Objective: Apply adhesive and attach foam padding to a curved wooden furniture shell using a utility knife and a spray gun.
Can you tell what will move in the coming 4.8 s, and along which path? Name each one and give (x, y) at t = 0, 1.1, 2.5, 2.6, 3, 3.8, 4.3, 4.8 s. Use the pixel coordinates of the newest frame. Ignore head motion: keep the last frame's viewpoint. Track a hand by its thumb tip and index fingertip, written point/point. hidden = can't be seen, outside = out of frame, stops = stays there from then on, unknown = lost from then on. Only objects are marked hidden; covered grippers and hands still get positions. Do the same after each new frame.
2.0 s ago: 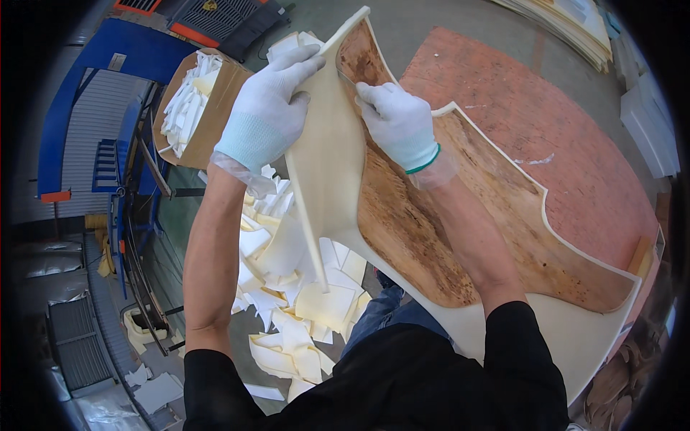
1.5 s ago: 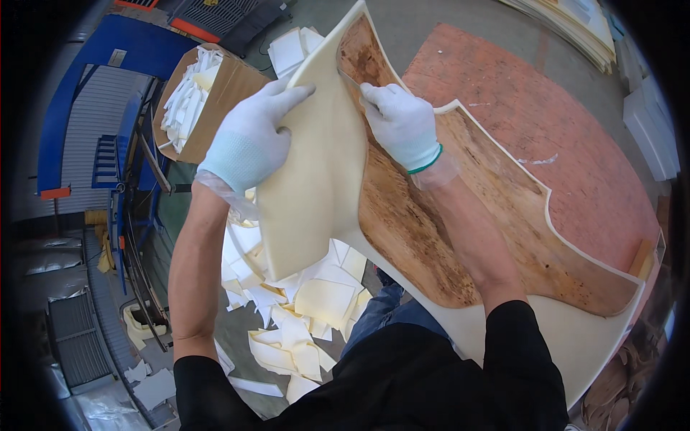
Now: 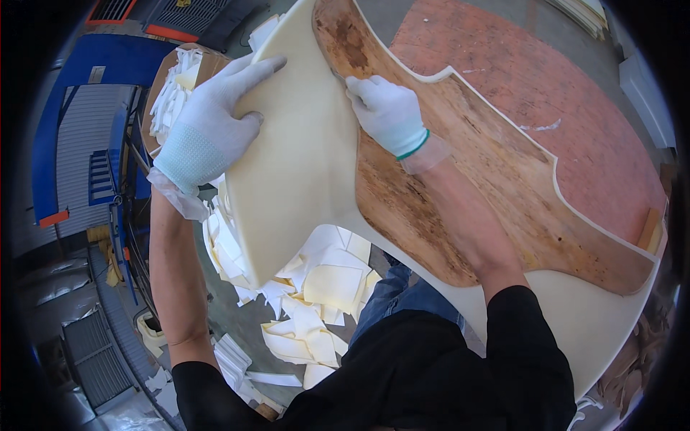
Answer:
curved wooden shell with foam backing: (474, 167) (470, 181) (465, 192) (463, 193) (466, 202) (448, 206) (442, 215) (461, 193)
thin metal utility knife: (340, 79) (352, 104) (359, 142) (360, 148) (366, 163) (362, 183) (363, 193) (366, 201)
cream foam flap: (291, 162) (292, 157) (285, 166) (284, 167) (297, 168) (280, 189) (268, 200) hidden
cream foam flap: (582, 323) (574, 326) (555, 334) (555, 334) (549, 339) (536, 340) (526, 346) (551, 328)
left hand: (246, 112)/(279, 64) (242, 111)/(271, 60) (237, 105)/(265, 54) (237, 106)/(267, 55) (249, 103)/(274, 46) (236, 124)/(261, 54) (225, 125)/(249, 53) unknown
right hand: (355, 96)/(351, 86) (363, 124)/(362, 116) (364, 156)/(367, 157) (365, 162)/(368, 162) (367, 172)/(368, 171) (364, 190)/(366, 189) (366, 205)/(371, 200) (369, 211)/(372, 207)

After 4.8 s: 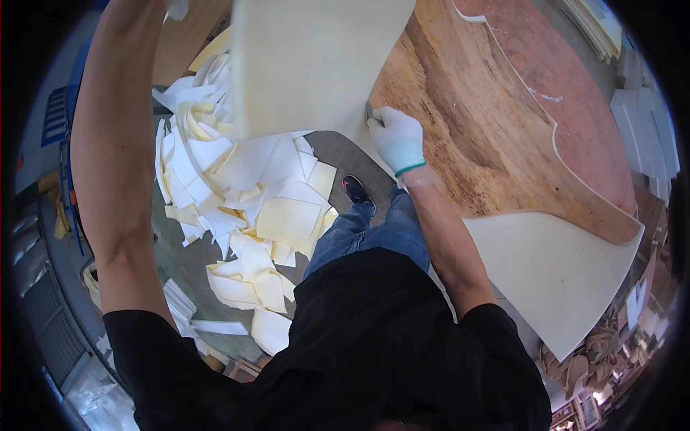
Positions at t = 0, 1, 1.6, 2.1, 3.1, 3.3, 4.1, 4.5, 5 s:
curved wooden shell with foam backing: (474, 124) (471, 123) (477, 124) (490, 138) (513, 171) (511, 184) (497, 174) (489, 167) (471, 168)
thin metal utility knife: (370, 111) (378, 135) (383, 140) (438, 155) hidden hidden hidden (465, 197) (383, 174)
cream foam flap: hidden hidden hidden hidden (410, 94) (395, 113) (424, 109) (336, 124) (322, 147)
cream foam flap: (550, 269) (559, 268) (562, 264) (558, 268) (552, 274) (550, 286) stops
right hand: (372, 121)/(374, 119) (386, 142)/(385, 138) (395, 153)/(396, 150) (450, 172)/(448, 156) (603, 246)/(598, 236) (604, 264)/(598, 253) (618, 391)/(627, 379) (459, 217)/(460, 212) (393, 188)/(395, 181)

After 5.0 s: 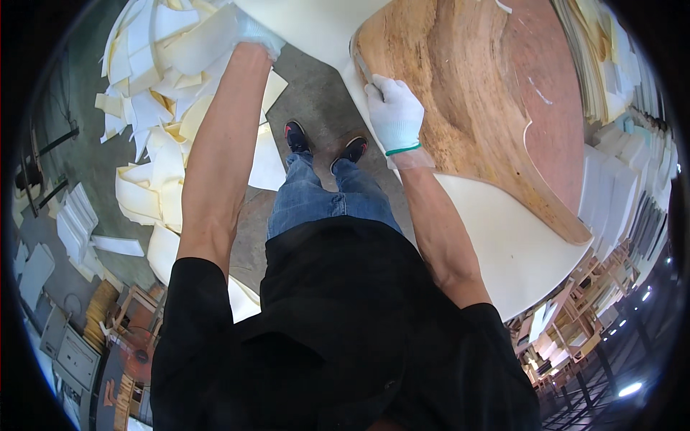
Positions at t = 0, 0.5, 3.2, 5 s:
curved wooden shell with foam backing: (458, 102) (470, 102) (439, 93) (470, 104)
thin metal utility knife: (365, 71) (362, 66) (397, 146) (553, 382)
cream foam flap: (313, 24) (331, 31) (331, 53) (222, 39)
cream foam flap: (512, 242) (523, 243) (512, 243) (496, 251)
left hand: outside outside outside (274, 44)/(278, 34)
right hand: (370, 88)/(375, 83) (364, 71)/(364, 67) (401, 150)/(401, 148) (540, 378)/(545, 363)

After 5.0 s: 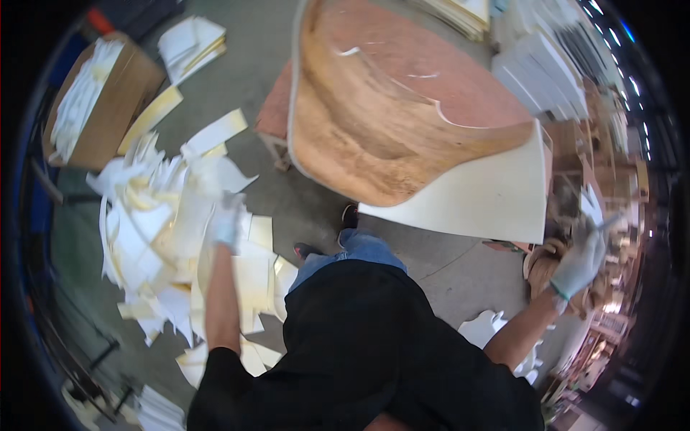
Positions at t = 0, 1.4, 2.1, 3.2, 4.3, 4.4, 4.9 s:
curved wooden shell with foam backing: (383, 135) (443, 35) (444, 61) (464, 55) stops
thin metal utility knife: (609, 223) (539, 310) (519, 167) (415, 4) outside outside outside
cream foam flap: (485, 199) (289, 38) (316, 120) (324, 94) (331, 99) stops
left hand: (237, 201)/(233, 192) (487, 8)/(496, 8) (476, 43)/(507, 14) outside outside stops
right hand: (597, 232)/(591, 221) (530, 312)/(529, 305) (511, 182)/(509, 174) (412, 9)/(409, 11) (405, 3)/(404, 8) outside/(408, 4) (401, 6)/(403, 9)

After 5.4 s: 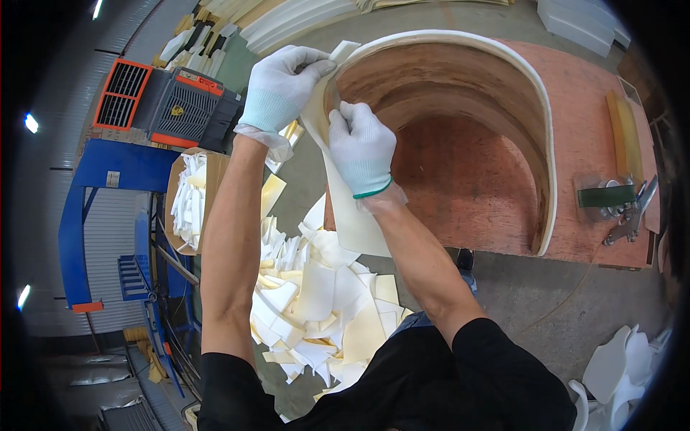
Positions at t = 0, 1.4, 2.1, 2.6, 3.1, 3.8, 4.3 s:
curved wooden shell with foam backing: hidden (447, 84) (445, 86) (445, 87) (443, 87) (447, 102) (460, 112)
thin metal utility knife: (335, 99) (327, 108) (329, 121) (332, 131) (337, 147) (338, 144) (337, 149)
cream foam flap: hidden (322, 176) (318, 170) (317, 172) (314, 171) (311, 198) (312, 193)
right hand: (335, 112)/(342, 111) (337, 127)/(338, 123) (342, 139)/(343, 138) (342, 145)/(340, 140) (344, 163)/(343, 154) (346, 155)/(345, 155) (343, 157)/(343, 157)

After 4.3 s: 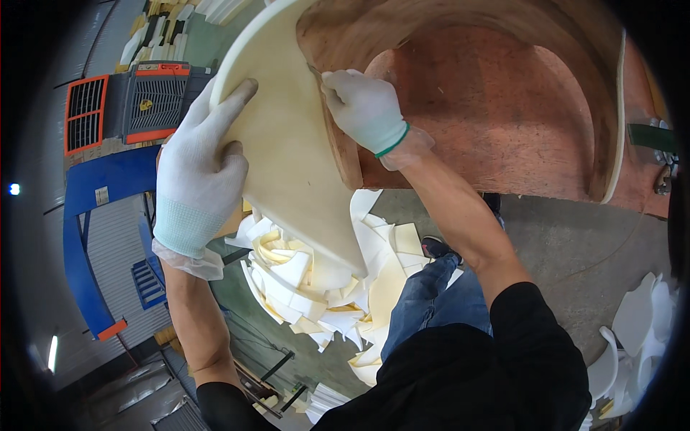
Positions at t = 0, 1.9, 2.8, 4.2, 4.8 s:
curved wooden shell with foam backing: (485, 13) (358, 65) (463, 10) stops
thin metal utility knife: (317, 78) (341, 157) (330, 165) (350, 172) (356, 176)
cream foam flap: (289, 145) (288, 153) (409, 177) (282, 233) (282, 241)
left hand: (226, 147)/(251, 88) (216, 151)/(241, 88) (361, 258)/(320, 242) (337, 208)/(309, 201) (327, 218)/(310, 207)
right hand: (328, 86)/(329, 87) (346, 164)/(349, 160) (369, 198)/(370, 191) (363, 179)/(365, 175) (372, 180)/(368, 176)

